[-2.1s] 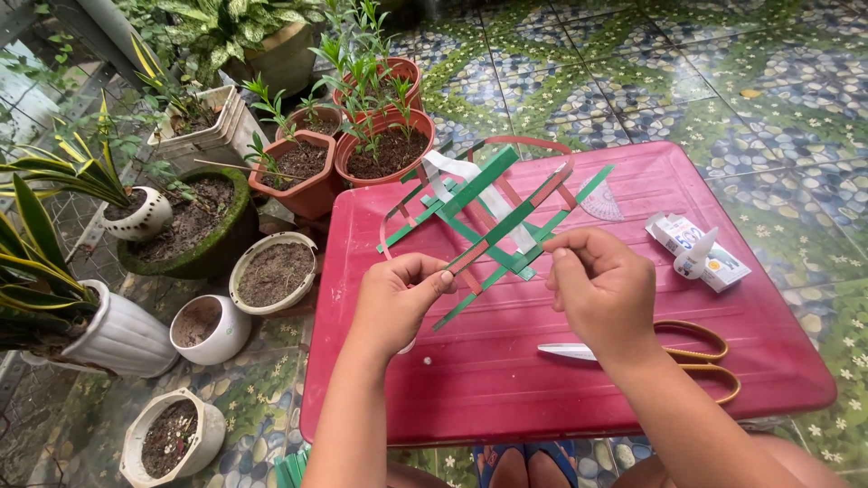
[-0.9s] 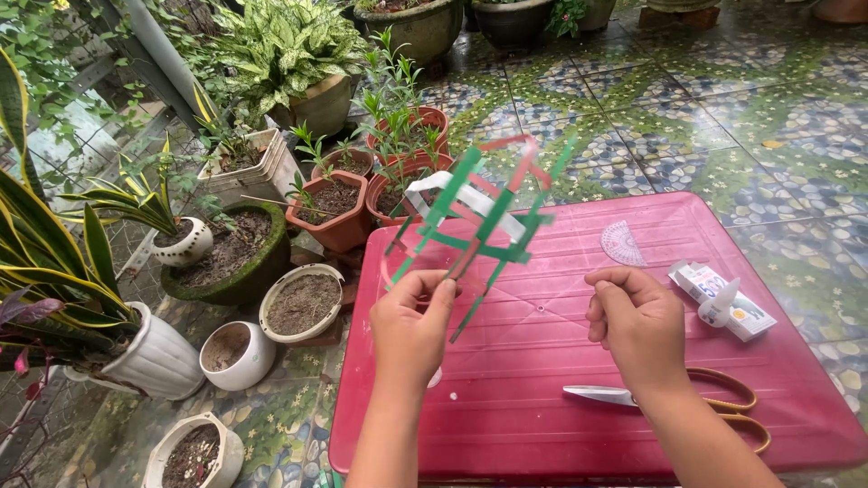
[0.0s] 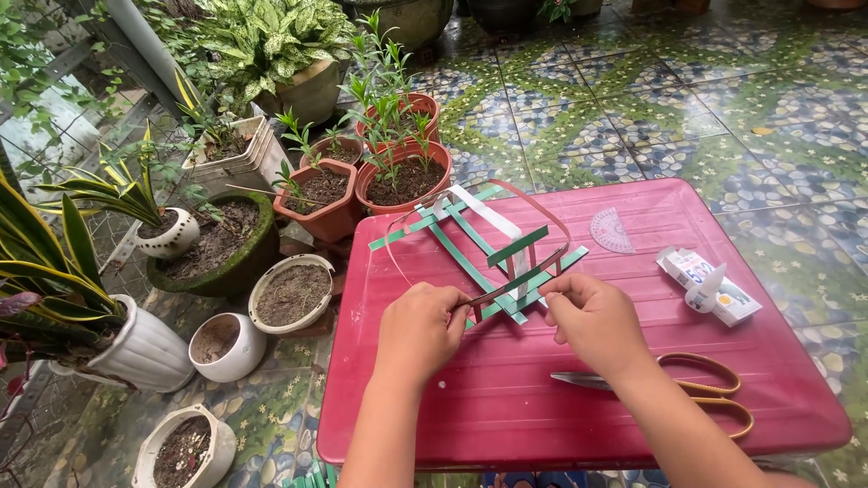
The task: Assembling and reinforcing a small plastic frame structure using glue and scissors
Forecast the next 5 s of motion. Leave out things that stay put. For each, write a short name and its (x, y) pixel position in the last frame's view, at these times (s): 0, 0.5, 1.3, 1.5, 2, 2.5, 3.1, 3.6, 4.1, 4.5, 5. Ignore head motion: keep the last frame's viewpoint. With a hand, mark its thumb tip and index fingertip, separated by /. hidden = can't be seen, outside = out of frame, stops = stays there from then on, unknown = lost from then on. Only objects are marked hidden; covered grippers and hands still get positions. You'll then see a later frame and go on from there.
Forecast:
left hand: (463, 313)/(465, 308) (463, 314)/(462, 309) (456, 312)/(457, 307) (461, 316)/(463, 312) (469, 319)/(473, 316) (473, 325)/(478, 319) (475, 329)/(481, 324) (476, 319)/(478, 322) (467, 308)/(467, 310) (471, 310)/(475, 310) (471, 313)/(477, 310)

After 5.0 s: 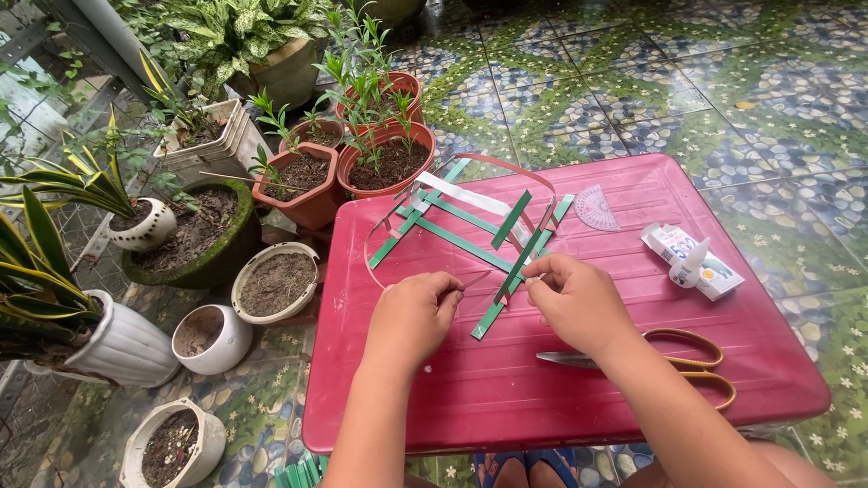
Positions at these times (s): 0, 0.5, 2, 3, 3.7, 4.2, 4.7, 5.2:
green, pink and white plastic strip frame: (471, 232) (470, 232) (471, 233) (471, 232) (476, 230) (493, 199) (533, 222) (490, 250)
small white glue bottle: (688, 267) (688, 267) hidden (631, 249) (604, 243) (663, 215) (682, 207) (629, 236)
left hand: (455, 296)/(460, 293) (455, 297)/(460, 293) (459, 293)/(465, 291) (457, 294)/(465, 291) (523, 294)/(508, 295) (516, 217)/(506, 227) (460, 246)/(452, 290) (516, 268)/(507, 301)
right hand: (534, 289)/(524, 279) (534, 288)/(523, 279) (615, 242)/(615, 231) (613, 269)/(632, 267) (592, 257)/(596, 261) (636, 231)/(637, 239) (656, 212)/(650, 219) (606, 263)/(596, 255)

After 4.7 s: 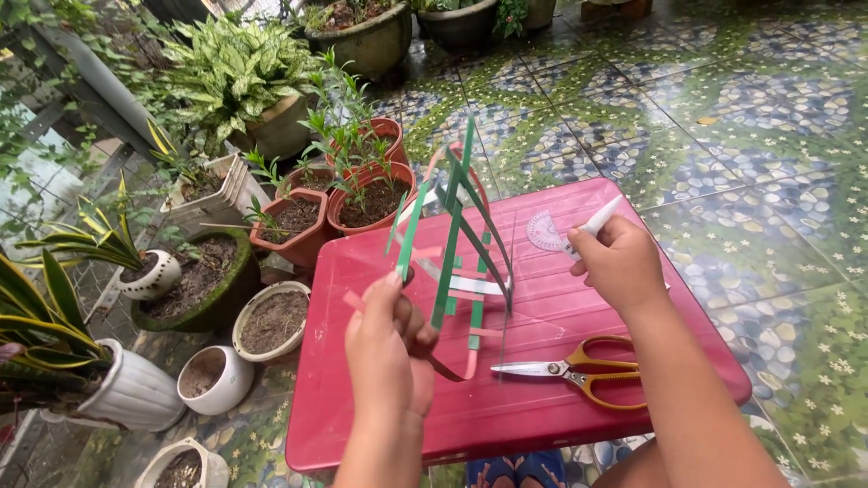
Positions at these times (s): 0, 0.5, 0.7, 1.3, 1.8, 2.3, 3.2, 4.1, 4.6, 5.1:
green, pink and white plastic strip frame: (452, 251) (417, 276) (377, 272) (363, 270) (350, 275) (318, 292) (352, 249) (360, 257) (406, 241) (464, 268)
small white glue bottle: (591, 228) (538, 256) (521, 286) (479, 303) (487, 304) (494, 306) (484, 314) (525, 260) (558, 243) (626, 221)
left hand: (395, 275)/(387, 311) (439, 290)/(432, 317) (431, 269)/(427, 292) (429, 273)/(427, 284) (404, 274)/(405, 271) (360, 292)/(393, 288) (404, 281)/(417, 285) (388, 301)/(413, 288) (407, 317)/(396, 346) (479, 333)/(468, 347)
right hand: (575, 233)/(574, 239) (528, 280)/(518, 274) (491, 314)/(483, 310) (437, 326)/(432, 312) (449, 322)/(451, 327) (457, 323)/(465, 329) (445, 321)/(460, 330) (531, 259)/(510, 263) (564, 239)/(540, 241) (625, 221)/(608, 212)

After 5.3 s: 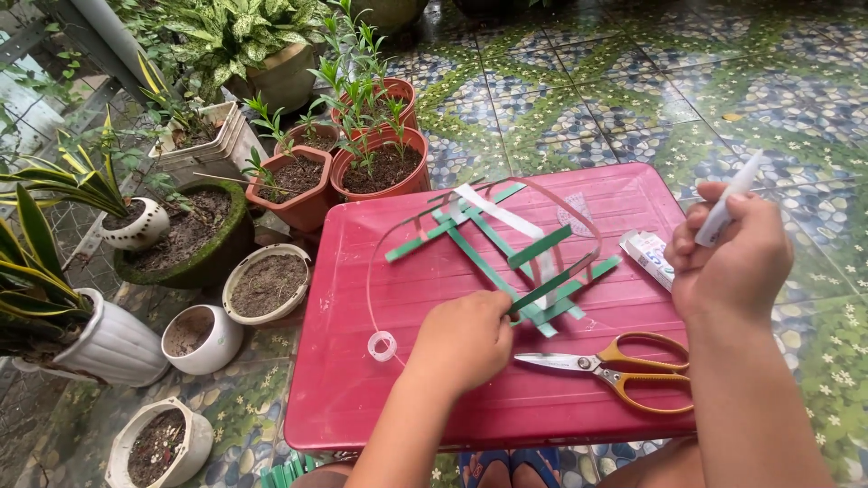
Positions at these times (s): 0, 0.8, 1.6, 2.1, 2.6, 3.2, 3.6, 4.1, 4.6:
green, pink and white plastic strip frame: (496, 255) (483, 251) (483, 251) (483, 251) (483, 251) (482, 252) (482, 254) (494, 261) (468, 272)
small white glue bottle: (724, 206) (500, 314) (500, 303) (602, 227) (625, 212) (625, 213) (626, 212) (640, 203) (662, 192)
left hand: (497, 321)/(494, 329) (489, 279)/(519, 265) (406, 240)/(415, 239) (415, 304)/(415, 293) (437, 285)/(434, 279) (472, 323)/(471, 325) (458, 322)/(460, 332) (508, 194)/(506, 176) (505, 186)/(521, 187)
right hand: (725, 204)/(701, 191) (501, 311)/(490, 324) (496, 303)/(484, 309) (607, 224)/(586, 214) (623, 210)/(607, 197) (616, 215)/(602, 206) (616, 215)/(603, 206) (631, 207)/(620, 196) (651, 197)/(638, 188)

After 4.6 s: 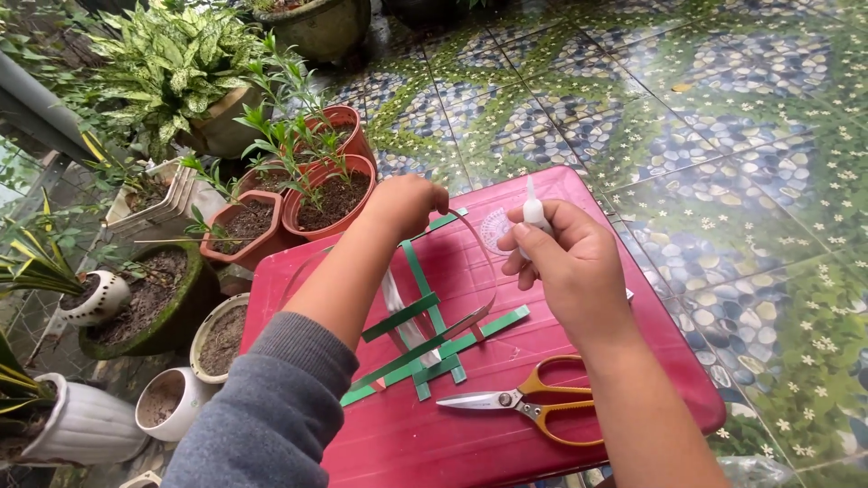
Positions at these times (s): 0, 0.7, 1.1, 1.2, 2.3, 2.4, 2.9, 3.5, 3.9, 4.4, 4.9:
green, pink and white plastic strip frame: (407, 305) (409, 305) (409, 305) (409, 305) (376, 276) (380, 275) (370, 269) (381, 278) (378, 280) (376, 276) (375, 286)
small white glue bottle: (533, 220) (516, 221) (499, 242) (498, 244) (550, 215) (536, 217) (515, 234) (467, 278) (437, 294) (431, 285) (429, 291)
left hand: (425, 214)/(442, 212) (331, 267)/(325, 257) (334, 364)/(338, 342) (353, 384)/(353, 351) (277, 325)/(288, 337) (274, 329)/(290, 329) (248, 327)/(263, 318) (259, 332)/(275, 323) (258, 335)/(267, 328) (241, 319)/(272, 312) (241, 312)/(275, 319)
right hand: (521, 227)/(511, 217) (506, 234)/(498, 222) (488, 248)/(485, 234) (488, 249)/(484, 235) (536, 223)/(534, 199) (519, 228)/(525, 197) (501, 249)/(503, 215) (461, 291)/(453, 274) (433, 307)/(422, 285) (422, 301)/(418, 280) (428, 316)/(427, 295)

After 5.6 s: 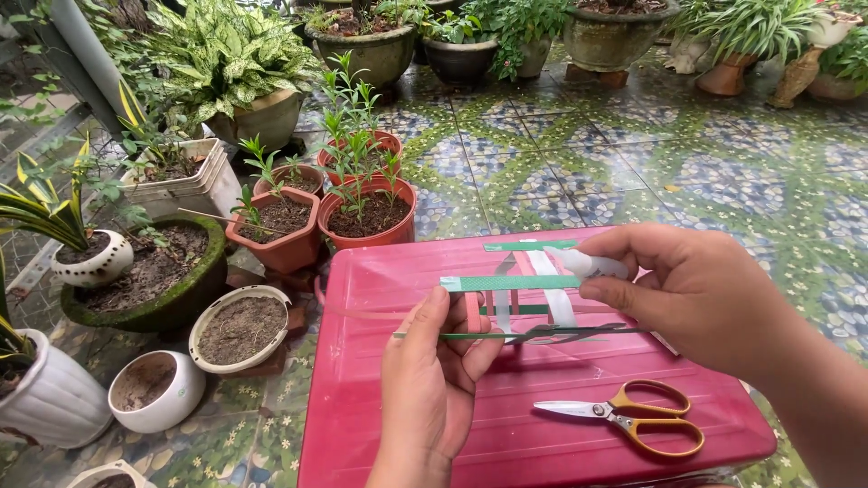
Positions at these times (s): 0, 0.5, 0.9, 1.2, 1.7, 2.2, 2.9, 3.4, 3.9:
small white glue bottle: (589, 266) (557, 266) (555, 267) (554, 266) (554, 266) (553, 260) (575, 274) (544, 269) (535, 267)
right hand: (585, 291)/(578, 259) (568, 290)/(556, 260) (564, 289)/(559, 264) (563, 284)/(557, 259) (555, 279)/(556, 257) (566, 281)/(555, 253) (591, 293)/(562, 269) (557, 277)/(546, 265) (547, 269)/(539, 264)

